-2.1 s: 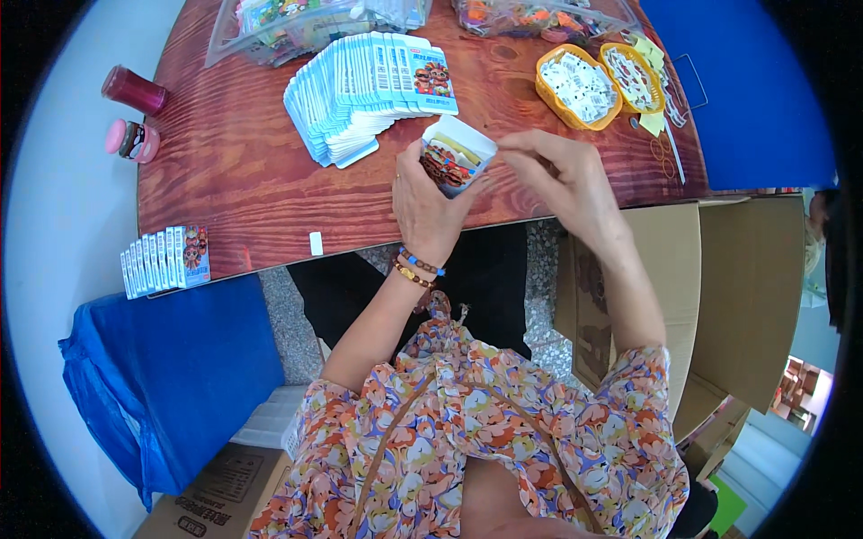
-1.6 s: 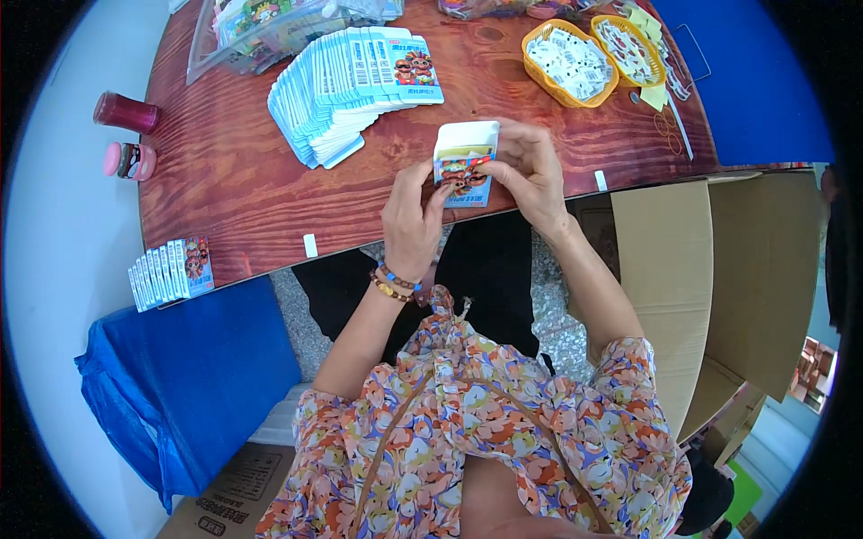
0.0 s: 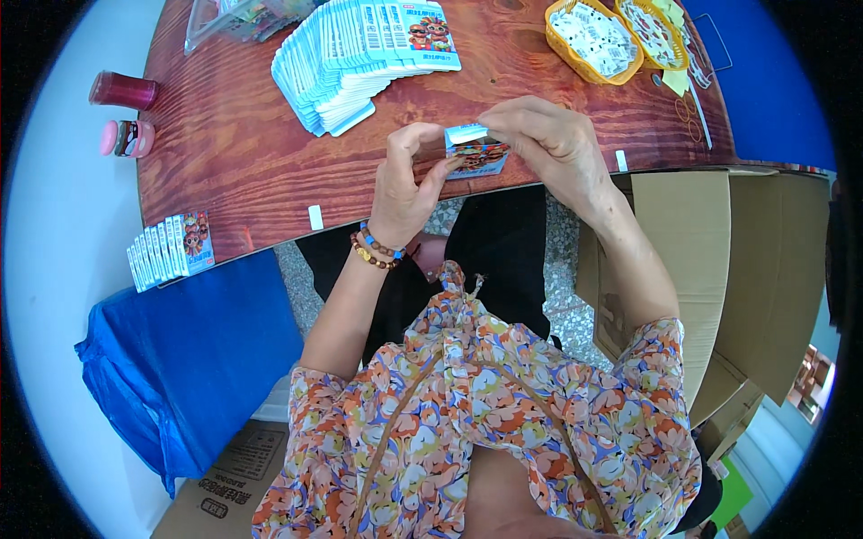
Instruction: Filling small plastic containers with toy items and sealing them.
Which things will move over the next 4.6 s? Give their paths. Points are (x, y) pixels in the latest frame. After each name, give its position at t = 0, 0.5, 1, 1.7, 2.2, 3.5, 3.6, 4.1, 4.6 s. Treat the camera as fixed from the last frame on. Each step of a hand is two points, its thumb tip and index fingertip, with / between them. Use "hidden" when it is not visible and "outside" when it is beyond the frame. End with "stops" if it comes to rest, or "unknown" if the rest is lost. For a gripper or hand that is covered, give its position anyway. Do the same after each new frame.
light blue cartoon-printed carton: (475, 151) (473, 148) (468, 140) (207, 223) (202, 237) stops
light blue cartoon-printed carton: (429, 36) (429, 36) (429, 36) (429, 36) (435, 38) (446, 134) (454, 138) (484, 187) (488, 203)
left hand: (450, 162)/(430, 129) (452, 154)/(449, 117) (454, 152)/(461, 120) (214, 219)/(192, 195) (286, 186)/(257, 157) (461, 156)/(417, 105) (465, 158)/(424, 108) (473, 193)/(457, 137) (472, 211)/(465, 159)
right hand: (505, 138)/(486, 117) (504, 149)/(484, 122) (504, 143)/(490, 125) (461, 135)/(443, 119) (462, 78)/(451, 54) (484, 132)/(487, 102) (480, 138)/(484, 104) (509, 154)/(497, 135) (513, 139)/(498, 145)

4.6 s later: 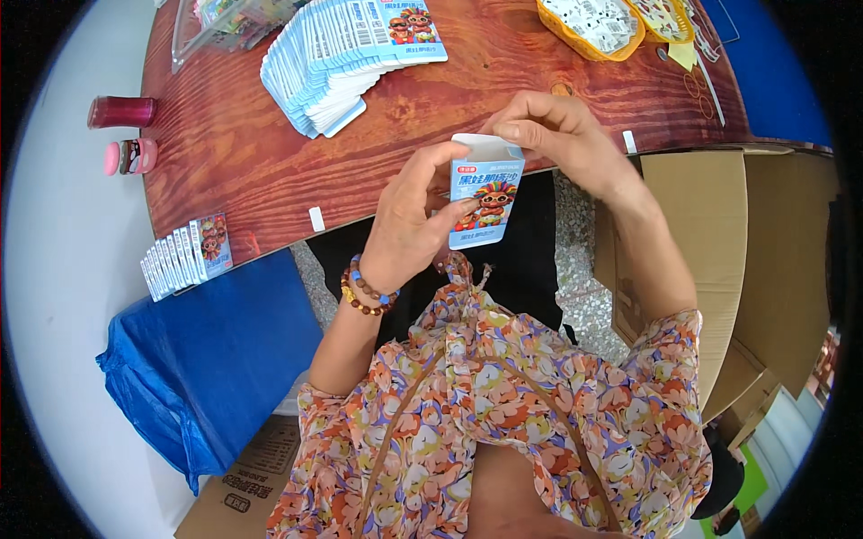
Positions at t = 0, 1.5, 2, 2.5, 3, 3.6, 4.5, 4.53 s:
light blue cartoon-printed carton: (484, 197) (498, 206) (471, 109) (397, 143) (409, 167) (382, 97) (445, 104) (444, 103)
blue picture card packet: hidden hidden hidden outside outside (368, 0) (462, 88) (457, 87)
left hand: (472, 204)/(460, 151) (487, 203)/(480, 156) (473, 159)/(388, 86) (445, 171)/(381, 108) (453, 198)/(392, 136) (424, 128)/(362, 85) (464, 140)/(417, 71) (464, 138)/(415, 70)
right hand: (507, 127)/(493, 135) (516, 170)/(496, 152) (498, 95)/(475, 93) outside outside outside (466, 62)/(458, 63) (460, 59)/(452, 57)

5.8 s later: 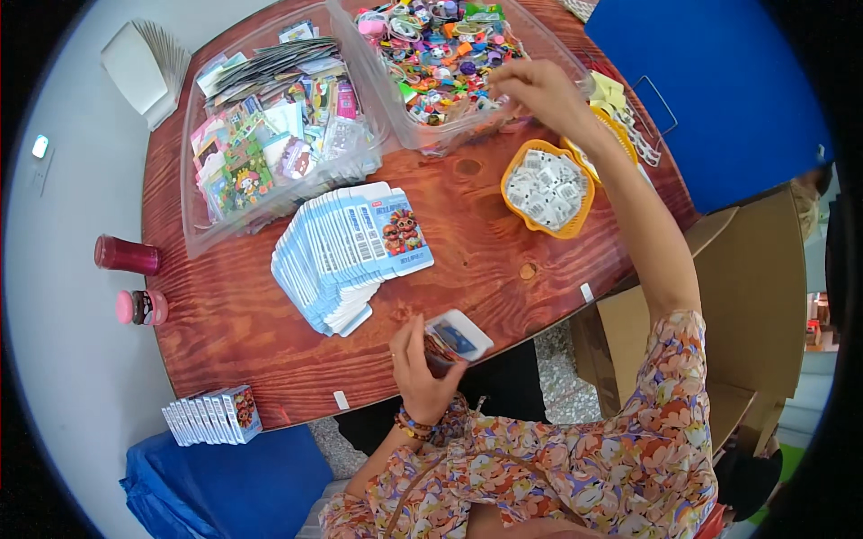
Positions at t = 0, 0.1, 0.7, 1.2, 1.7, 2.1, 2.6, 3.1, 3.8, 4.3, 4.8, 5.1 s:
light blue cartoon-printed carton: (454, 342) (460, 342) (460, 355) (458, 357) (459, 354) (459, 347) (452, 316) (458, 317) (435, 307) (452, 306) (466, 325) (479, 333)
blue picture card packet: (456, 338) (460, 337) (460, 347) (458, 348) (459, 346) (461, 342) (466, 321) (468, 324) (464, 315) (462, 309) (475, 327) (488, 335)
small white toy trinket: hidden hidden hidden hidden hidden (476, 80) (460, 305) hidden hidden hidden hidden hidden
pale looped toy bracelet: hidden hidden (440, 64) (480, 28) (451, 97) (451, 97) hidden hidden hidden hidden hidden hidden
left hand: (464, 353)/(421, 313) (467, 358)/(428, 318) (473, 366)/(430, 324) (472, 367)/(428, 324) (470, 366)/(428, 322) (467, 358)/(429, 320) (472, 327)/(421, 293) (474, 330)/(424, 299) (445, 325)/(401, 292) (472, 322)/(424, 285) (485, 340)/(442, 305) (492, 346)/(453, 309)
right hand: (498, 88)/(486, 89) (473, 70)/(467, 71) (442, 45)/(441, 53) (471, 7)/(460, 20) (443, 61)/(452, 62) (462, 75)/(468, 78) (472, 305)/(457, 286) (472, 299)/(451, 284) (462, 303)/(451, 287) (486, 309)/(468, 272) (540, 182)/(540, 173) (527, 174)/(535, 164)

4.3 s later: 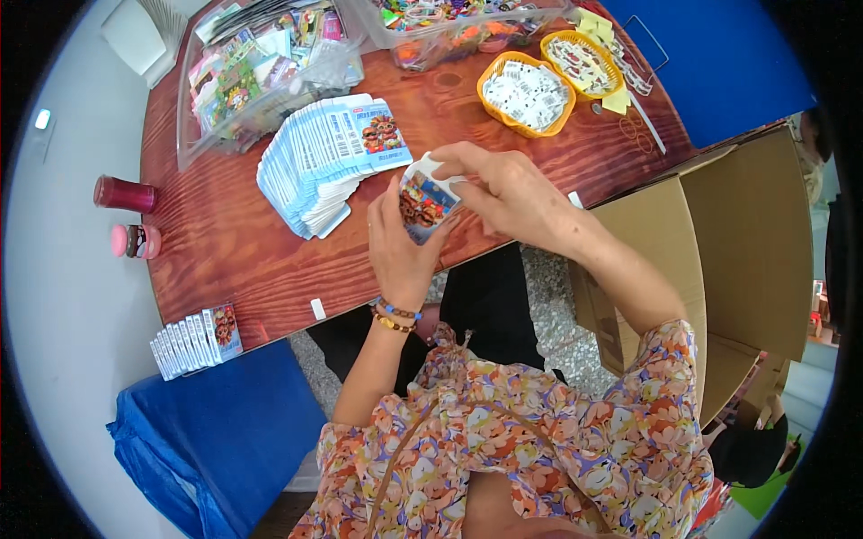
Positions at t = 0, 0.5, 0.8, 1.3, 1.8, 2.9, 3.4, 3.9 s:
light blue cartoon-printed carton: (427, 199) (444, 221) (458, 233) (459, 232) (460, 231) (450, 220) (470, 175) (473, 169)
blue picture card packet: (434, 193) (447, 217) (462, 229) (463, 229) (465, 229) (455, 217) (474, 174) (479, 165)
small white sachet: hidden hidden hidden hidden hidden (543, 80) (530, 97) (477, 134)
left hand: (450, 219)/(397, 176) (465, 241)/(417, 198) (474, 250)/(429, 204) unknown
right hand: (458, 189)/(437, 150) (516, 83)/(517, 77) (509, 87)/(517, 80) (534, 74)/(530, 66) (542, 71)/(541, 71) (545, 79)/(536, 67) (534, 89)/(529, 86) (498, 135)/(491, 118)

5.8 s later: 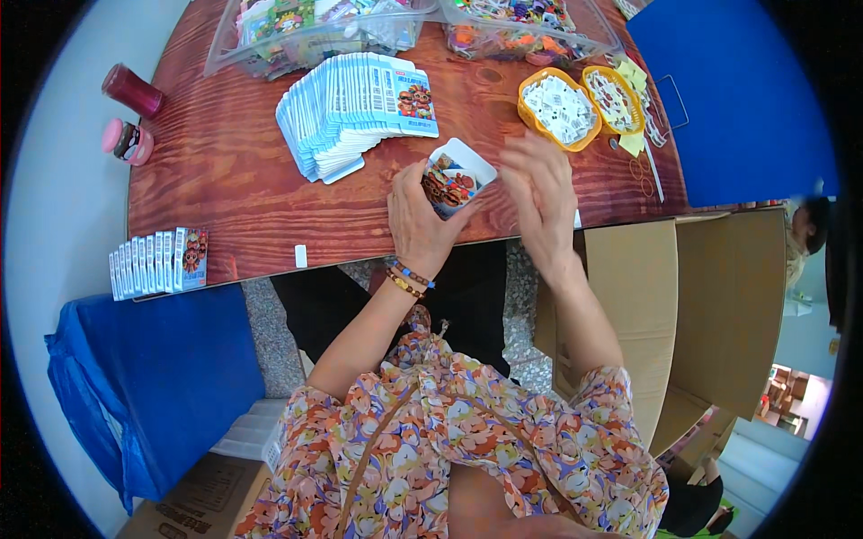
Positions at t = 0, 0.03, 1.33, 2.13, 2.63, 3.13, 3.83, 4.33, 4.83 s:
light blue cartoon-printed carton: (456, 178) (454, 178) (460, 185) (459, 190) (455, 188) (464, 189) (329, 213) (205, 249) (207, 252)
left hand: (471, 203)/(424, 160) (471, 203)/(423, 162) (437, 196)/(443, 176) (435, 195)/(429, 172) (439, 195)/(430, 162) (449, 193)/(462, 166) (331, 218)/(324, 178) (208, 238)/(189, 209) (276, 221)/(262, 192)
right hand: (500, 178)/(504, 157) (496, 187)/(500, 163) (483, 199)/(475, 178) (478, 184)/(466, 165) (482, 193)/(464, 174) (486, 194)/(478, 171) (431, 201)/(416, 189) (445, 161)/(441, 133) (448, 151)/(438, 132)

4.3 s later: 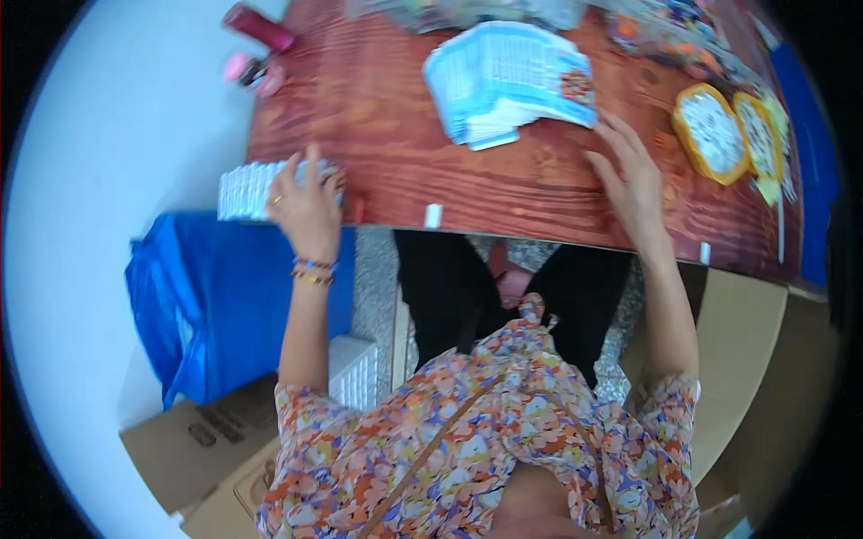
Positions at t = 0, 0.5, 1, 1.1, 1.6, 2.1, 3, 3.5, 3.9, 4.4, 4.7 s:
light blue cartoon-printed carton: (574, 89) (577, 91) (576, 191) (579, 190) (574, 162) (592, 201) (593, 236) (589, 238) (591, 240) (598, 213) (590, 204)
left hand: (333, 178)/(317, 147) (412, 177)/(402, 145) (555, 181)/(561, 146) (570, 192)/(567, 143) (585, 200)/(554, 130) (583, 206)/(566, 147) (579, 237)/(578, 188) (579, 237)/(570, 170) (583, 239)/(586, 185) (563, 201)/(557, 146) (597, 222)/(569, 136)
right hand: (597, 156)/(597, 125) (600, 146)/(593, 123) (621, 162)/(612, 156) (604, 165)/(595, 166) (613, 176)/(620, 151) (619, 197)/(619, 164) (623, 200)/(610, 192) (620, 214)/(606, 188) (616, 223)/(610, 189) (623, 193)/(614, 177) (591, 194)/(575, 182)

